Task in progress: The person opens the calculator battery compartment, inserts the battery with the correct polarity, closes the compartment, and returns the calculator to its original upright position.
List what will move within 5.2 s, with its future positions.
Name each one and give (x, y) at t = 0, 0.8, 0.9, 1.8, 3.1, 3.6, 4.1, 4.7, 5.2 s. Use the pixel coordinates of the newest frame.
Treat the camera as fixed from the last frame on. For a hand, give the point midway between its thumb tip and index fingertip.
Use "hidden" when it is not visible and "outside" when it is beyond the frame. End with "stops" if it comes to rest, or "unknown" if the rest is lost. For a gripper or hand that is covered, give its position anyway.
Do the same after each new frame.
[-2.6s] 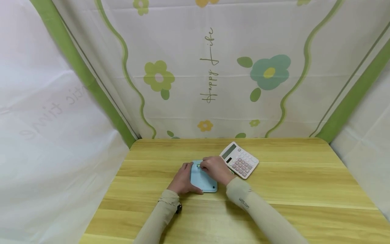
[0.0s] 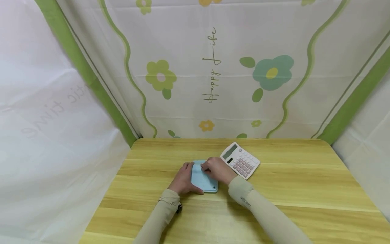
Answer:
light blue calculator: (205, 178) (205, 178) (205, 177) (202, 174) (206, 167) (204, 170) stops
left hand: (199, 178) (199, 178) (199, 178) (197, 172) (205, 174) (205, 180) stops
right hand: (203, 174) (203, 173) (203, 172) (204, 165) (209, 152) (213, 159) (216, 164) (216, 166) (221, 160)

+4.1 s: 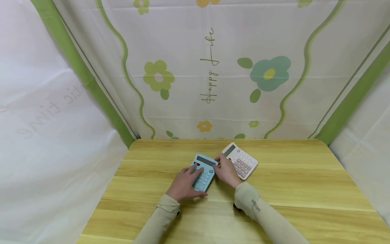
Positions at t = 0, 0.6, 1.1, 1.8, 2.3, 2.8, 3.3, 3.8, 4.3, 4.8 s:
light blue calculator: (203, 172) (202, 174) (202, 172) (202, 167) (202, 165) (202, 164) (202, 164) (201, 164) stops
left hand: (205, 183) (202, 185) (203, 182) (202, 176) (202, 174) (201, 173) (202, 172) (203, 172) (215, 164) (223, 162)
right hand: (214, 164) (214, 166) (219, 161) (235, 148) (238, 151) (238, 151) (238, 151) (239, 152) (246, 154) (253, 159)

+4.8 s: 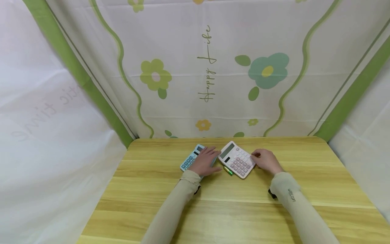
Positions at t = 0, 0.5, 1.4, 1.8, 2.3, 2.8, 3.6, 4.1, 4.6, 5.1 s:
pale pink calculator: (237, 160) (238, 160) (246, 164) (247, 164) (250, 163) (250, 160) (249, 161) (249, 161) (248, 161) (246, 162)
left hand: (222, 161) (223, 161) (229, 164) (230, 165) (232, 167) (234, 164) (235, 160) (235, 156) (232, 150) (232, 153)
right hand: (252, 157) (254, 158) (263, 161) (264, 161) (266, 155) (266, 148) (262, 154) (261, 157) (257, 166) (252, 171)

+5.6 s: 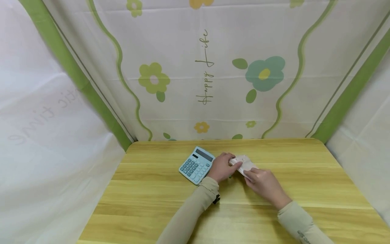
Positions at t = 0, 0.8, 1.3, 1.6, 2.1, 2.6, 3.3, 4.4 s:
pale pink calculator: (245, 165) (246, 168) (245, 169) (245, 168) (245, 168) (245, 168) (245, 170) (246, 179)
left hand: (239, 160) (238, 163) (239, 165) (238, 165) (238, 165) (239, 165) (238, 166) (240, 170)
right hand: (246, 177) (249, 170) (247, 174) (246, 175) (246, 176) (247, 176) (248, 178) (251, 174)

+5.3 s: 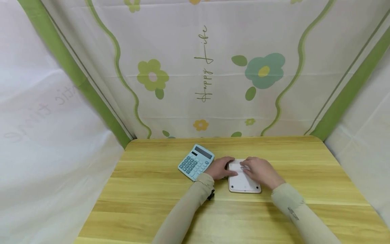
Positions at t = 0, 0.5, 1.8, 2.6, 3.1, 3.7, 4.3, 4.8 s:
pale pink battery cover: (242, 163) (242, 163) (242, 162) (254, 157) (262, 161) (265, 166) (265, 167) hidden
right hand: (243, 169) (243, 169) (243, 165) (257, 157) (264, 159) (267, 166) (268, 168) (252, 166)

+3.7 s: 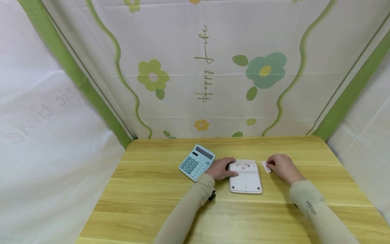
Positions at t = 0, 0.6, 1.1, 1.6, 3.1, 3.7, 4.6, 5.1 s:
green and gold battery: hidden hidden hidden hidden (225, 177) (226, 169) (228, 164) (228, 165)
right hand: (269, 166) (269, 168) (253, 166) unknown

